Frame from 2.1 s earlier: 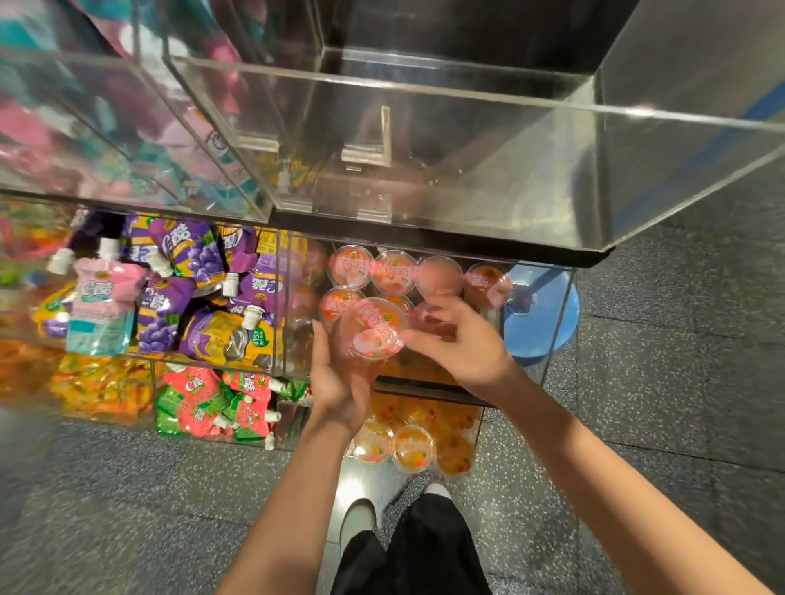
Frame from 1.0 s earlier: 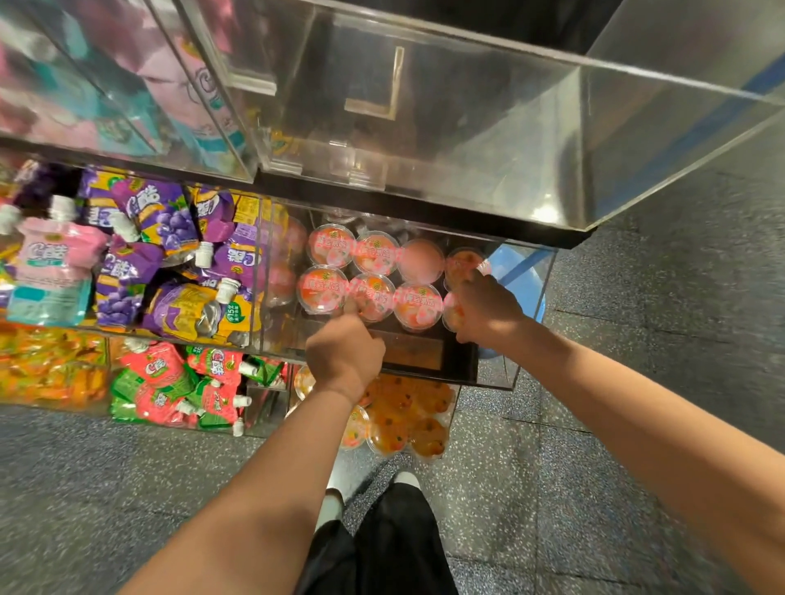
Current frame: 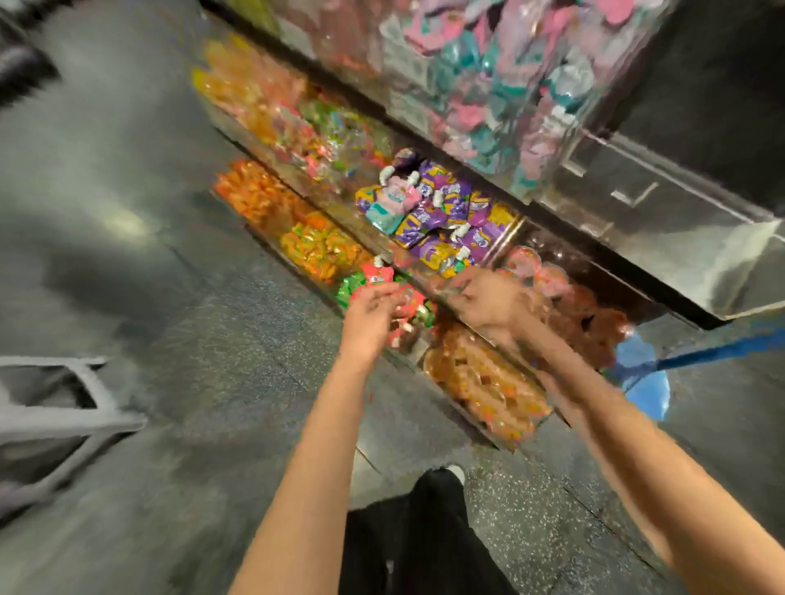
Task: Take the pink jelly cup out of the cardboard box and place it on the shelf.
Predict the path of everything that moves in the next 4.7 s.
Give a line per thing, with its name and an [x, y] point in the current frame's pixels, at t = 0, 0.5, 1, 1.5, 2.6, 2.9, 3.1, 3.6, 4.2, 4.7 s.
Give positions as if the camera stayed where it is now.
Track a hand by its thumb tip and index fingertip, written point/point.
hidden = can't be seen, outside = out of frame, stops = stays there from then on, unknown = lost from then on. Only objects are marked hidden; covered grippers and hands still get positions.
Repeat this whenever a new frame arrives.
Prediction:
left hand: [396, 301]/[401, 292] outside outside outside outside outside outside outside outside outside
right hand: [449, 300]/[449, 300] outside outside outside outside outside outside outside outside outside

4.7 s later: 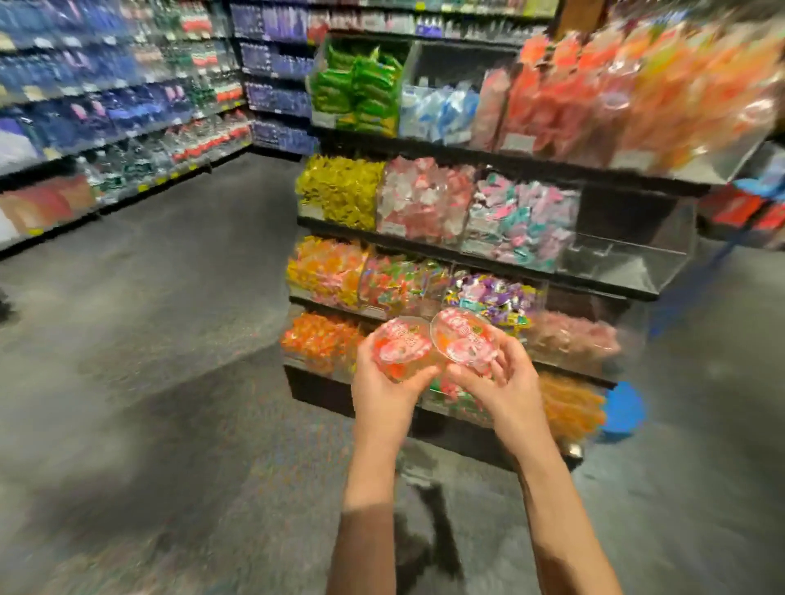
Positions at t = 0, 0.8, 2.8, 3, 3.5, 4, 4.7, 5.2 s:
pink jelly cup: [402, 348] [588, 281] [551, 309] [572, 310] [578, 343] [570, 350] hidden hidden
pink jelly cup: [465, 340] [640, 274] [555, 333] [555, 333] [555, 333] [555, 333] hidden hidden
left hand: [442, 370]/[394, 326] [615, 293]/[581, 273] [569, 312]/[542, 305] [586, 316]/[577, 304] unknown
right hand: [441, 373]/[473, 330] [617, 281]/[636, 269] [568, 323]/[572, 337] [576, 305]/[570, 317] [583, 341]/[586, 349] [572, 339]/[578, 353] [525, 304]/[528, 305] [346, 361]/[355, 361]

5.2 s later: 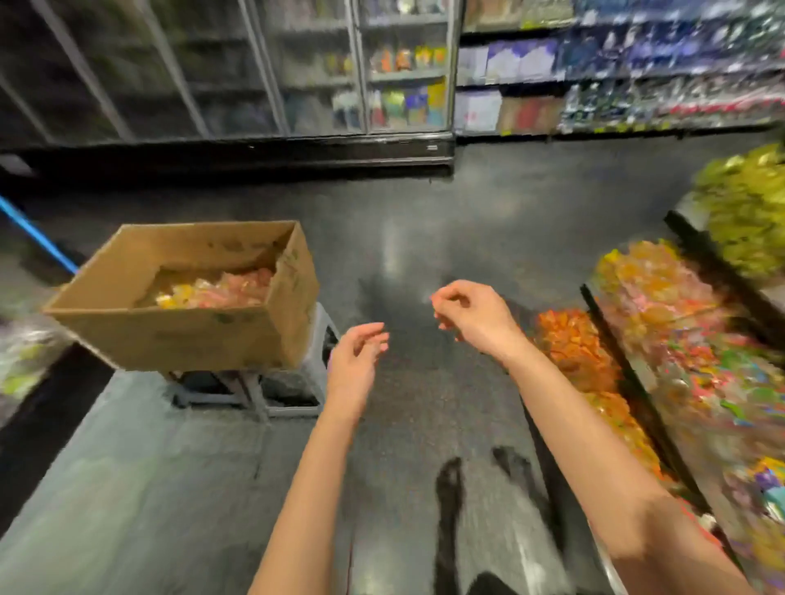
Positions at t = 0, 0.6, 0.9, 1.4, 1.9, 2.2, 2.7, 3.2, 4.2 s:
pink jelly cup: hidden hidden hidden [188, 317] [192, 320] [150, 283] [151, 291] [150, 284] [350, 240]
pink jelly cup: hidden hidden hidden hidden hidden hidden [213, 342] [202, 290] [388, 260]
left hand: [375, 347]/[384, 330] [190, 292]/[194, 281] [161, 283]/[162, 284] [150, 302]/[149, 300] [161, 301]/[148, 288] [162, 301]/[157, 296] [159, 307]/[148, 298] [161, 297]/[155, 291] [362, 293]/[387, 254]
right hand: [432, 304]/[431, 307] [220, 236]/[216, 236] [217, 245]/[219, 251] [210, 313]/[213, 312] [196, 323]/[204, 325] [157, 276]/[161, 287] [194, 339]/[226, 337] [192, 299]/[201, 277] [338, 251]/[434, 258]

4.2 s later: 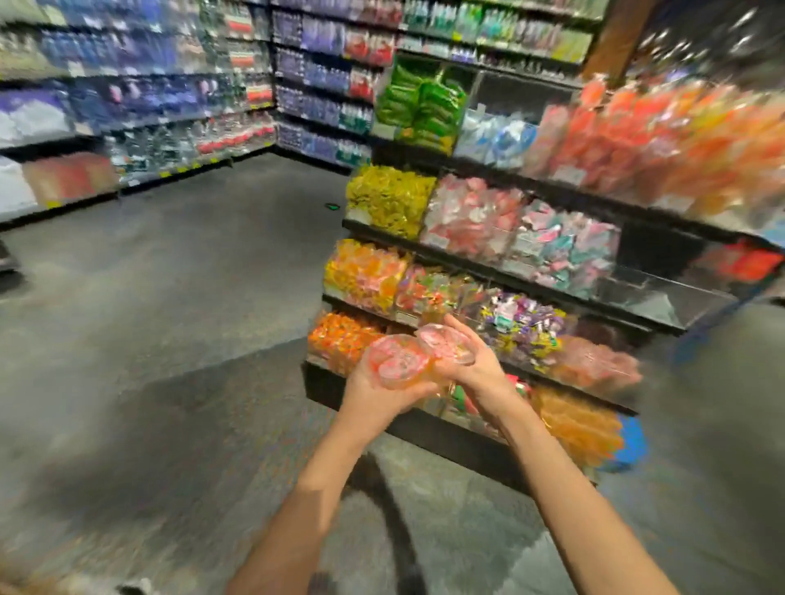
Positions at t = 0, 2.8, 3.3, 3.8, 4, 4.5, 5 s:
pink jelly cup: [400, 361] hidden [641, 350] [654, 371] [645, 378] [641, 383] hidden
pink jelly cup: [446, 346] [619, 381] [619, 381] [619, 381] [619, 381] [619, 381] hidden
right hand: [424, 373]/[436, 323] [618, 383]/[618, 387] [639, 357]/[630, 345] [645, 373]/[640, 369] [638, 383]/[635, 379] [640, 386]/[638, 388] [621, 346]/[615, 348]

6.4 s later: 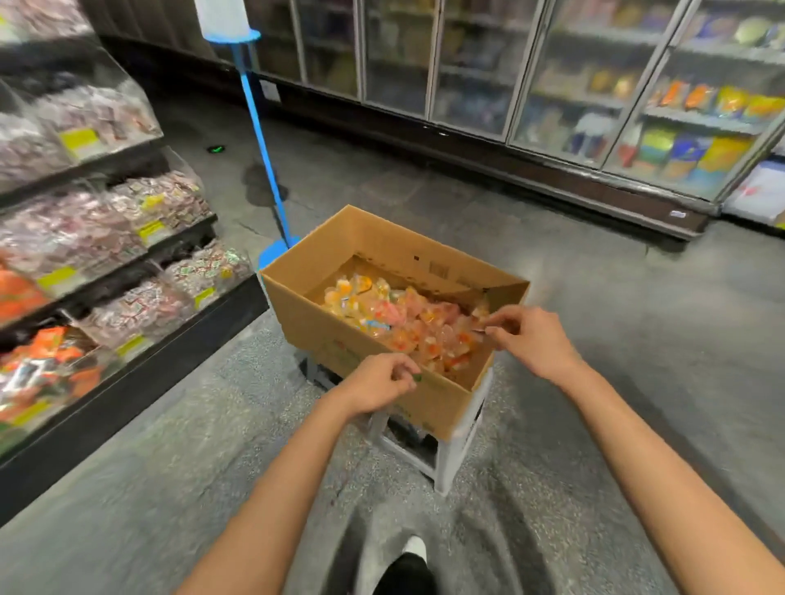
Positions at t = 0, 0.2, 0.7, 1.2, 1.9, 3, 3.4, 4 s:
pink jelly cup: hidden hidden hidden hidden [380, 313] [724, 330] hidden hidden
pink jelly cup: hidden hidden hidden hidden [419, 345] [748, 415] hidden hidden
left hand: [415, 382]/[421, 376] [381, 331]/[389, 324] [380, 306]/[381, 305] [381, 296]/[384, 310] [388, 305]/[385, 306] [755, 324]/[745, 318] unknown
right hand: [485, 330]/[480, 328] [460, 305]/[454, 304] [435, 317]/[439, 310] [428, 314]/[444, 306] [421, 342]/[424, 330] outside/[754, 379] unknown

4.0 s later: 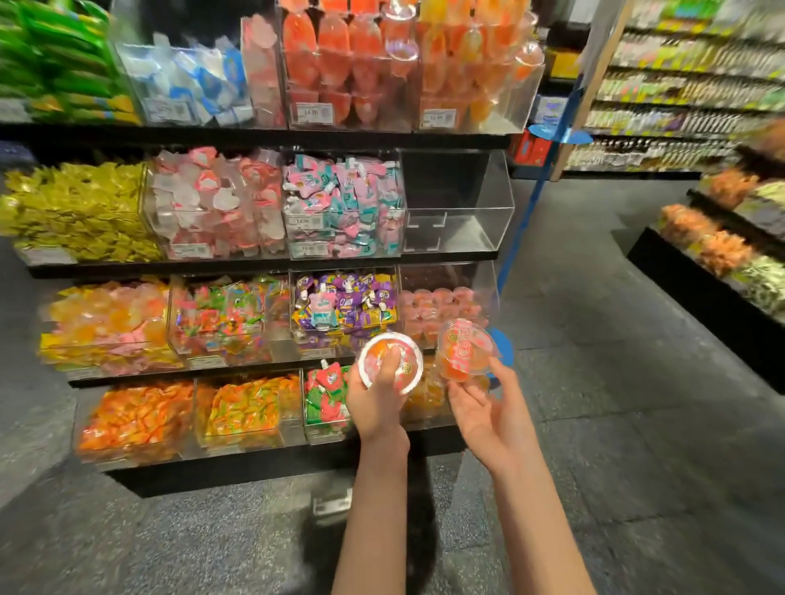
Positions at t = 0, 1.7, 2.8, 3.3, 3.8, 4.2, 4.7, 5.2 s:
pink jelly cup: [390, 363] [412, 289] [430, 289] [432, 278] [433, 266] [435, 256] hidden hidden
pink jelly cup: [466, 351] [410, 276] [412, 276] [412, 276] [412, 276] [412, 276] hidden hidden
left hand: [398, 350]/[379, 348] [411, 298]/[403, 297] [424, 305]/[421, 303] [419, 305]/[417, 308] [415, 307]/[417, 306] [388, 320]/[391, 314] [50, 556]/[52, 523] unknown
right hand: [481, 352]/[460, 353] [414, 291]/[410, 293] [433, 300]/[435, 295] unknown

